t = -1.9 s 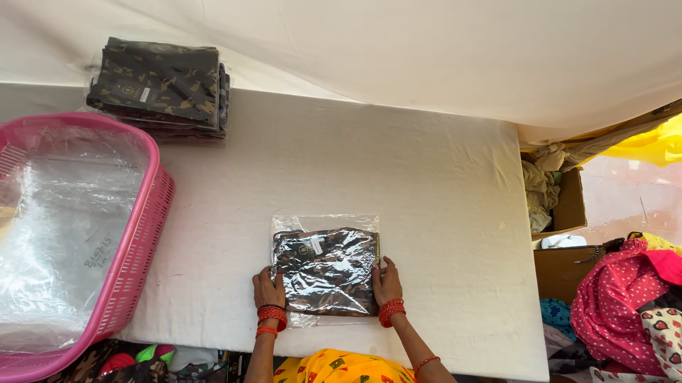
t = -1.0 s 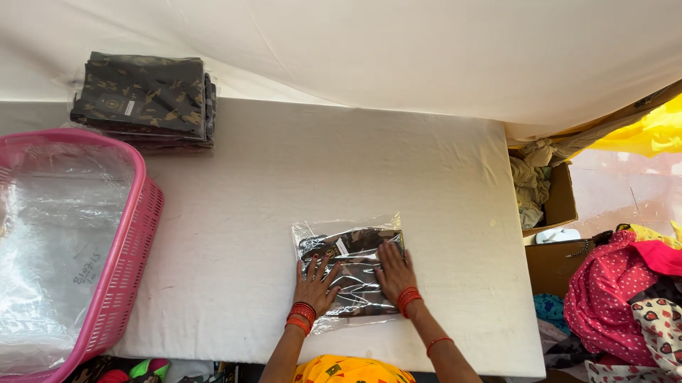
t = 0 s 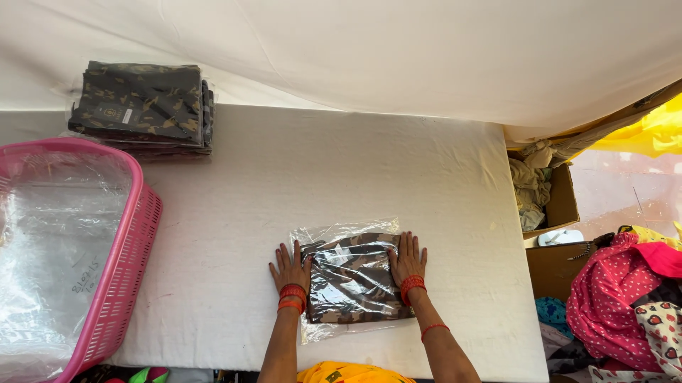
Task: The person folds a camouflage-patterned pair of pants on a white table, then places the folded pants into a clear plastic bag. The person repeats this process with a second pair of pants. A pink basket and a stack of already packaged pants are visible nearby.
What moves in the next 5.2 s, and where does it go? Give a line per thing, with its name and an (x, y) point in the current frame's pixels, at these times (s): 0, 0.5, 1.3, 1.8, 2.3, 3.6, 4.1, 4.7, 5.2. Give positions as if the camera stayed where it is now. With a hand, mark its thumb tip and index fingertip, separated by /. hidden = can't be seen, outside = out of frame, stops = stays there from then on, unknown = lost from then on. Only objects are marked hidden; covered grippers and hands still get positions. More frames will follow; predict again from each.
camouflage pants packed in clear plastic bag: (353, 278) (352, 276) (350, 279) (359, 287) (293, 248) (146, 117) stops
brown camouflage pants: hidden hidden hidden hidden hidden hidden outside outside (370, 283)
left hand: (312, 258)/(298, 240) (319, 300)/(308, 277) (304, 292)/(291, 282) (322, 299)/(310, 302) (259, 261)/(257, 246) (198, 252)/(187, 232) unknown
right hand: (389, 249)/(404, 232) (392, 299)/(408, 277) (409, 293)/(421, 279) (401, 291)/(410, 277) (342, 251)/(355, 229) (298, 235)/(298, 215) (402, 301)/(407, 281) (389, 314)/(395, 287) (427, 299)/(438, 278)

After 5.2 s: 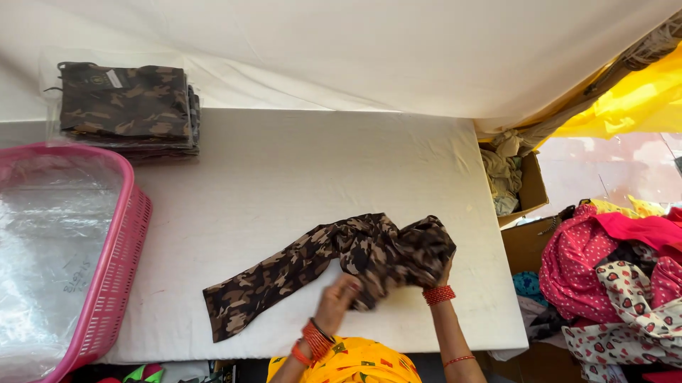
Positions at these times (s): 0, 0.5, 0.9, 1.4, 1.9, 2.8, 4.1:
brown camouflage pants: (352, 253) (321, 273) (329, 275) (352, 253) (333, 231) (340, 225) (338, 255)
left hand: (356, 288)/(361, 294) (281, 281)/(275, 281) (308, 307)/(296, 278) (303, 267)/(323, 252) (260, 186)/(288, 171) (263, 157)/(285, 130) (321, 263)/(329, 254)
right hand: (405, 267)/(413, 247) (397, 305)/(396, 281) (373, 316)/(382, 290) (442, 255)/(435, 236) (452, 248)/(444, 242) (470, 205)/(483, 198) (334, 337)/(342, 322)

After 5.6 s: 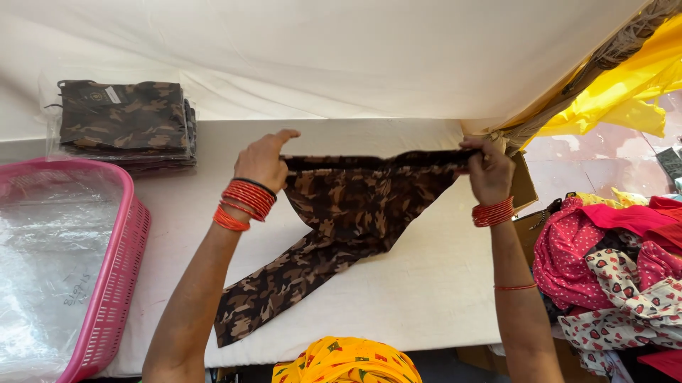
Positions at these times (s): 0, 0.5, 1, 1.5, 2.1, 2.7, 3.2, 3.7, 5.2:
brown camouflage pants: (346, 223) (350, 140) (325, 103) (295, 257) (289, 207) (272, 239) (275, 358) (180, 225) (285, 208)
left hand: (279, 160)/(294, 137) (221, 39)/outside (206, 34)/(213, 27) (230, 330)/(238, 326) (278, 256)/(261, 234) (236, 327)/(265, 306) unknown
right hand: (471, 153)/(463, 144) (543, 61)/(539, 36) (534, 55)/(530, 45) (363, 328)/(353, 328) (307, 263)/(290, 265) (271, 313)/(251, 289) (305, 343)/(283, 339) (402, 208)/(400, 199) (434, 162)/(438, 157)

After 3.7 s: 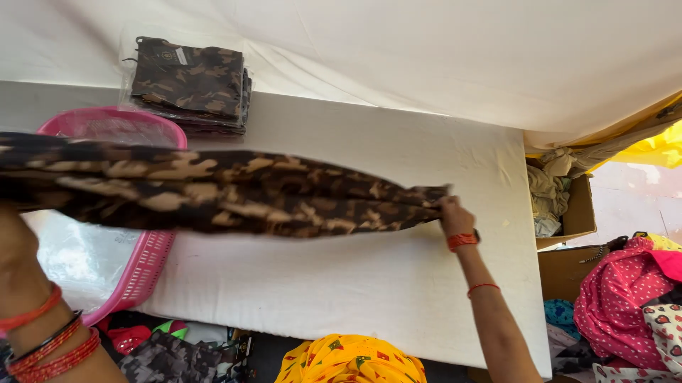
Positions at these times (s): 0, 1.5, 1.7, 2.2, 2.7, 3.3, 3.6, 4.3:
brown camouflage pants: (224, 191) (323, 190) (325, 186) (320, 176) (322, 171) (322, 208) (318, 227) (324, 230)
left hand: (57, 154)/(49, 121) (223, 238)/(222, 223) (208, 192)/(207, 190) (268, 243)/(262, 219) (216, 225)/(219, 220) (206, 254)/(211, 248) (197, 277)/(207, 267) (338, 275)/(337, 250)
right hand: (440, 214)/(440, 204) (484, 171)/(490, 166) (453, 190)/(457, 180) (438, 180)/(437, 159) (467, 159)/(466, 153) (508, 266)/(505, 258) (521, 273)/(516, 268) (348, 279)/(352, 253)

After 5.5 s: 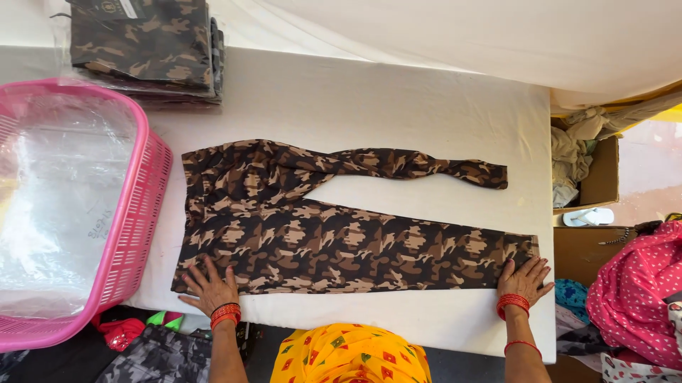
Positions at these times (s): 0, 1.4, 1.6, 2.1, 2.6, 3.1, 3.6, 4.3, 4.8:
brown camouflage pants: (320, 232) (327, 207) (325, 207) (327, 220) (334, 250) (341, 252) stops
left hand: (233, 268)/(213, 254) (228, 153)/(235, 133) (218, 151)/(220, 142) (182, 193)/(179, 182) (189, 280)/(192, 268) (185, 276)/(188, 272) (194, 273)/(180, 275) (211, 281)/(195, 275) (213, 278)/(198, 272)
right hand: (508, 259)/(537, 253) (488, 166)/(482, 144) (487, 161)/(484, 154) (510, 171)/(504, 166) (528, 258)/(525, 247) (528, 286)/(525, 272) (537, 284)/(546, 279) (534, 272)/(546, 278) (519, 241)/(521, 227)

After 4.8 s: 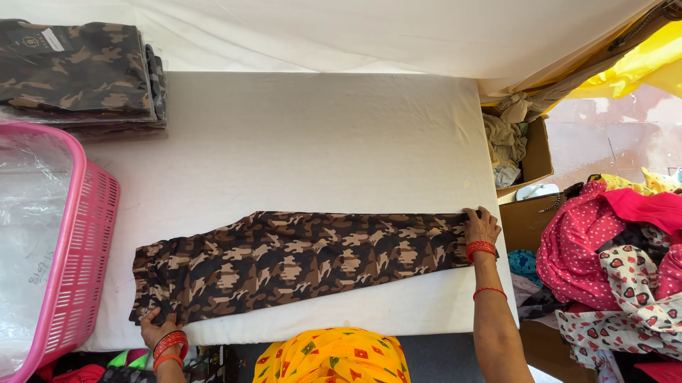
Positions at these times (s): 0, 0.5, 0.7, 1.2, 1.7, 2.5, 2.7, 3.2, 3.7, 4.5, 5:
left hand: (176, 313)/(158, 310) (174, 313)/(159, 309) (181, 314)/(160, 302) (243, 278)/(222, 258) (245, 236)/(262, 218) (241, 227)/(244, 223) (250, 218)/(245, 225) (247, 220)/(250, 221) (254, 216)/(250, 214) (272, 228)/(268, 211) (257, 226)/(252, 218)
right hand: (467, 222)/(467, 209) (473, 213)/(476, 212) (446, 212)/(458, 197) (435, 226)/(451, 208) (466, 226)/(492, 224) (488, 233)/(495, 238) (482, 234)/(493, 236) (483, 232)/(491, 238) (482, 233)/(492, 239) (342, 216)/(345, 206) (394, 226)/(395, 217)

